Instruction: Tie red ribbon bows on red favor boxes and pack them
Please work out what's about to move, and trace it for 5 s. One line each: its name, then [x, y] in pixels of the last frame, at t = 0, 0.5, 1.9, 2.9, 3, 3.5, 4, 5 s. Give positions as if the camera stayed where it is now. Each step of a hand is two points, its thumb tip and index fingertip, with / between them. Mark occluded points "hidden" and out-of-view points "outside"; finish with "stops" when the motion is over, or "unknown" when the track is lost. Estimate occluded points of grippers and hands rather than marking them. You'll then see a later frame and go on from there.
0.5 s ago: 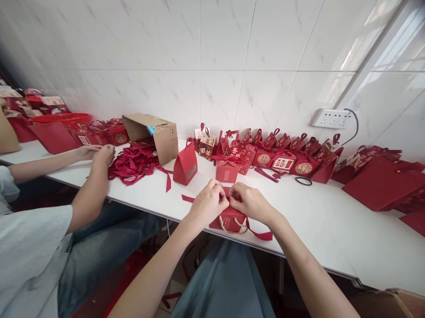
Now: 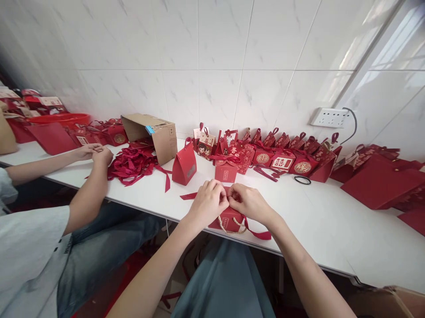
red favor box with rope handles: [228, 218] [228, 217] [224, 218] [228, 216] [228, 215] [242, 218] stops
red satin ribbon: [227, 198] [227, 195] [231, 197] [228, 197] [227, 196] [239, 201] [241, 196] [243, 192]
left hand: [222, 197]/[224, 198] [221, 193]/[223, 197] [226, 200]/[227, 198] [223, 194]/[224, 197] [222, 194]/[224, 197] [233, 194]/[235, 198] [232, 193]/[234, 198] [236, 194]/[237, 195]
right hand: [231, 199]/[231, 200] [233, 198]/[232, 199] [230, 199]/[231, 203] [230, 199]/[230, 201] [229, 198]/[231, 201] [242, 202]/[242, 205] [245, 199]/[246, 203] [250, 197]/[251, 198]

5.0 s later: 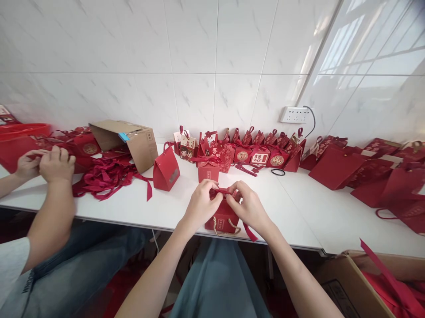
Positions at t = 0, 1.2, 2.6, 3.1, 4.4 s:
red satin ribbon: [223, 191] [218, 195] [235, 199] [241, 151] [232, 164]
left hand: [217, 193]/[218, 195] [195, 185]/[197, 191] [196, 158]/[195, 160] [239, 161]/[240, 147] [238, 161]/[246, 154]
right hand: [230, 194]/[231, 196] [266, 188]/[265, 193] [306, 162]/[302, 166] [249, 148]/[246, 150] [251, 160]/[241, 157]

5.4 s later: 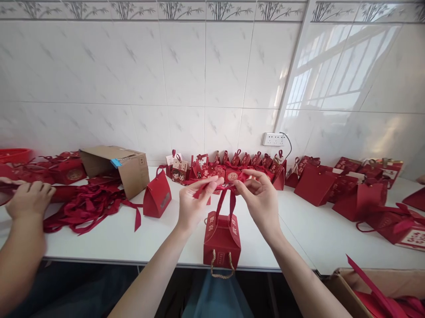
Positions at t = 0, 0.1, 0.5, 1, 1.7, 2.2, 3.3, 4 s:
red satin ribbon: [227, 187] [227, 188] [227, 205] [226, 227] [225, 233] [226, 237] [225, 227] [225, 226]
left hand: [216, 183]/[219, 178] [211, 183]/[212, 178] [198, 192]/[199, 190] [186, 220]/[184, 214] [209, 232]/[198, 241] [208, 232]/[197, 243] [223, 221]/[222, 230] [228, 214]/[224, 214]
right hand: [236, 180]/[241, 173] [239, 180]/[247, 173] [260, 192]/[270, 179] [272, 238]/[276, 224] [242, 239]/[247, 245] [246, 234]/[251, 244] [227, 227]/[228, 220] [227, 229]/[232, 225]

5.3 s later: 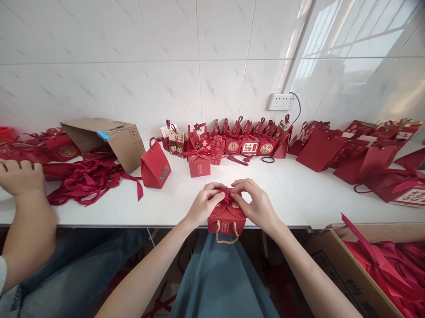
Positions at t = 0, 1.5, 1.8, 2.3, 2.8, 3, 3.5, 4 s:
left hand: [224, 193]/[228, 201] [216, 204]/[219, 207] [218, 204]/[218, 206] [222, 203]/[218, 206] [220, 199]/[217, 206] [221, 198]/[218, 205] [219, 198]/[216, 207] [219, 195]/[213, 206]
right hand: [233, 195]/[232, 196] [248, 201]/[245, 203] [244, 198]/[243, 206] [246, 198]/[247, 200] [230, 178]/[231, 175] [241, 191]/[252, 208] [232, 199]/[239, 210] [238, 197]/[246, 208]

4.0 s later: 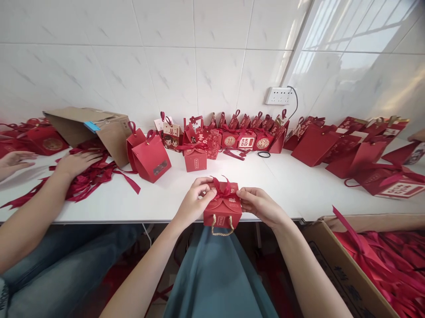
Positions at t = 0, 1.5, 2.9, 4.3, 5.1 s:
red favor box with rope handles: [223, 208] [225, 209] [224, 207] [224, 207] [209, 201]
red satin ribbon: [223, 193] [228, 194] [225, 197] [207, 182] [206, 189]
left hand: [215, 189]/[209, 201] [224, 195]/[228, 194] [211, 195]/[203, 202] [174, 189]/[168, 183] [194, 192]/[188, 186]
right hand: [235, 191]/[242, 202] [221, 176]/[225, 181] [247, 194]/[249, 210] [262, 204]/[258, 221] [221, 223]/[229, 183]

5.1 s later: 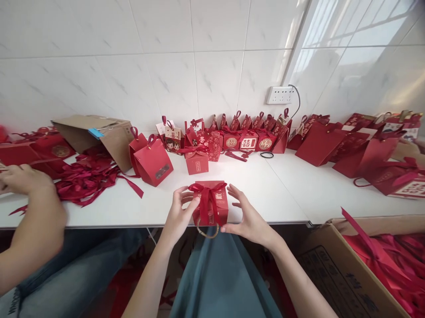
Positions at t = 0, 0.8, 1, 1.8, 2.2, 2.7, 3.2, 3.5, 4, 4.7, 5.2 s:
red favor box with rope handles: [211, 204] [234, 219] [242, 221] [246, 238] [250, 241] [250, 244] [248, 242] [248, 242] [251, 237] [264, 238] [278, 227]
red satin ribbon: [208, 192] [233, 213] [242, 215] [248, 233] [250, 233] [249, 237] [247, 233] [246, 234] [249, 229] [268, 239] [280, 221]
left hand: [195, 195]/[190, 188] [211, 197]/[211, 198] [216, 199]/[217, 199] [223, 237]/[222, 230] [218, 234]/[228, 224] [230, 234]/[226, 239] [218, 214]/[222, 209] [226, 218]/[225, 220] [222, 212]/[218, 220] [285, 285]/[313, 296] [236, 206]/[236, 202]
right hand: [223, 227]/[231, 184] [246, 242]/[254, 190] [255, 245]/[266, 192] [260, 269]/[266, 201] [264, 270]/[268, 203] [263, 274]/[266, 205] [263, 271]/[267, 205] [262, 270]/[265, 205] [265, 263]/[270, 203] [277, 268]/[296, 207] [289, 254]/[316, 201]

